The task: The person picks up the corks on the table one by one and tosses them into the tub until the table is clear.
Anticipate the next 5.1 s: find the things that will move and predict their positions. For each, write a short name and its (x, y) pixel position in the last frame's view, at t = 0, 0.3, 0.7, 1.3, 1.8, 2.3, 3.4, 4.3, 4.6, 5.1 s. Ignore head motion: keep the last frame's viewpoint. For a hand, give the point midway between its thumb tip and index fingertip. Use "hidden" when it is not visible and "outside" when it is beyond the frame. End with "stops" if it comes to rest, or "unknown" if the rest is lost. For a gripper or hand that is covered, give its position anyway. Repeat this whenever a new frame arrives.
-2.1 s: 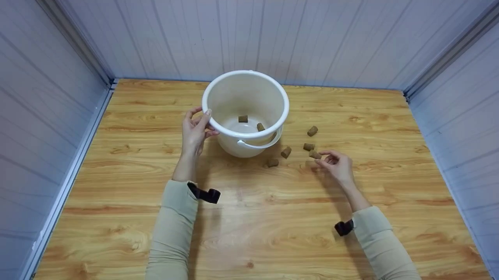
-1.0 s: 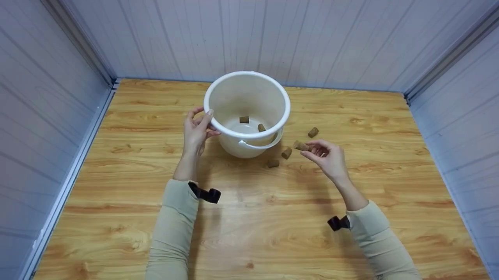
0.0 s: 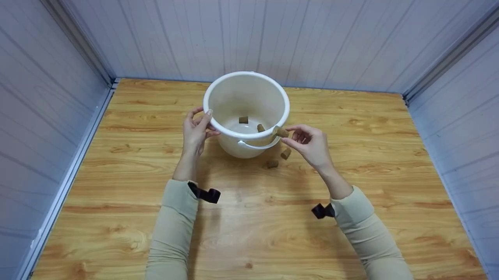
brown cork: (281, 132) (275, 125) (267, 114) (258, 101) (252, 97) (251, 116) (241, 125) stops
right hand: (282, 133) (275, 126) (267, 116) (258, 102) (252, 98) (248, 95) (255, 99) (272, 110) (280, 115) (290, 119)

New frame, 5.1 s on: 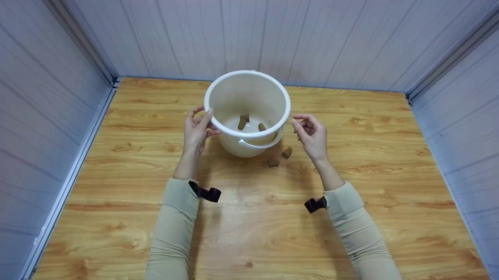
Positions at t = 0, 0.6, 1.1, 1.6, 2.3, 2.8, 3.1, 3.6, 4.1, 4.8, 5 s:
right hand: (291, 118) (290, 127) (287, 133) (288, 139) (287, 145) (285, 147) (285, 149) (284, 151) (285, 151) (288, 150) (289, 150)

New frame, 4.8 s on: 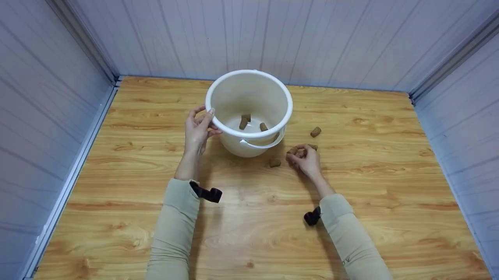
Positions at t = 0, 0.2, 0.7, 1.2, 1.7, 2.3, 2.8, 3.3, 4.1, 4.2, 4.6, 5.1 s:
brown cork: (292, 151) (294, 151) (298, 147) (298, 141) (296, 135) (290, 123) (279, 110) (270, 104) (259, 96) (257, 95) (254, 93) hidden
right hand: (290, 150) (291, 150) (295, 147) (295, 141) (294, 135) (287, 123) (276, 110) (267, 103) (255, 96) stops

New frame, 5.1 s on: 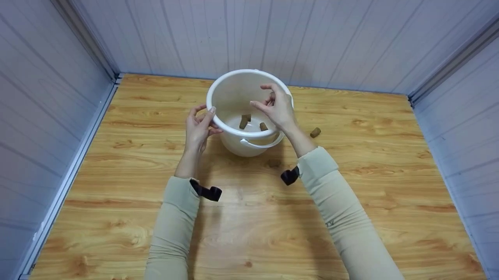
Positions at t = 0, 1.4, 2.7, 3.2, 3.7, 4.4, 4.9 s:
right hand: (254, 94) (269, 109) (273, 140) (271, 145) (277, 143) (275, 153) (273, 156)

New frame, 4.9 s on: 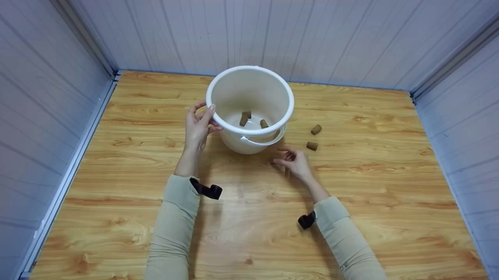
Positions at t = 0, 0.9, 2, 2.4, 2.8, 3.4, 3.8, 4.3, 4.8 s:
brown cork: (274, 160) (275, 160) (275, 159) (275, 159) (276, 159) (275, 157) (274, 156) (273, 145) (271, 126)
right hand: (274, 153) (273, 157) (273, 157) (273, 157) (275, 158) (274, 158) (273, 156) (273, 145) (271, 127)

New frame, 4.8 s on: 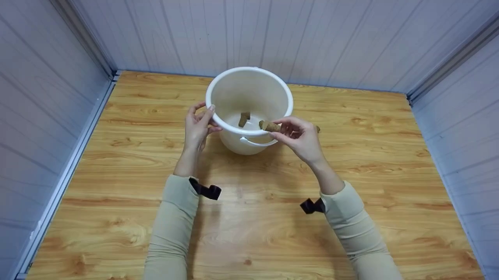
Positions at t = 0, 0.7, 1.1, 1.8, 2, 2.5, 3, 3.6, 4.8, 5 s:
brown cork: (271, 127) (261, 105) (257, 99) (251, 127) stops
right hand: (270, 128) (259, 105) (254, 99) (250, 89) (251, 89) (255, 91) (262, 95) (272, 106) (287, 126) (288, 129)

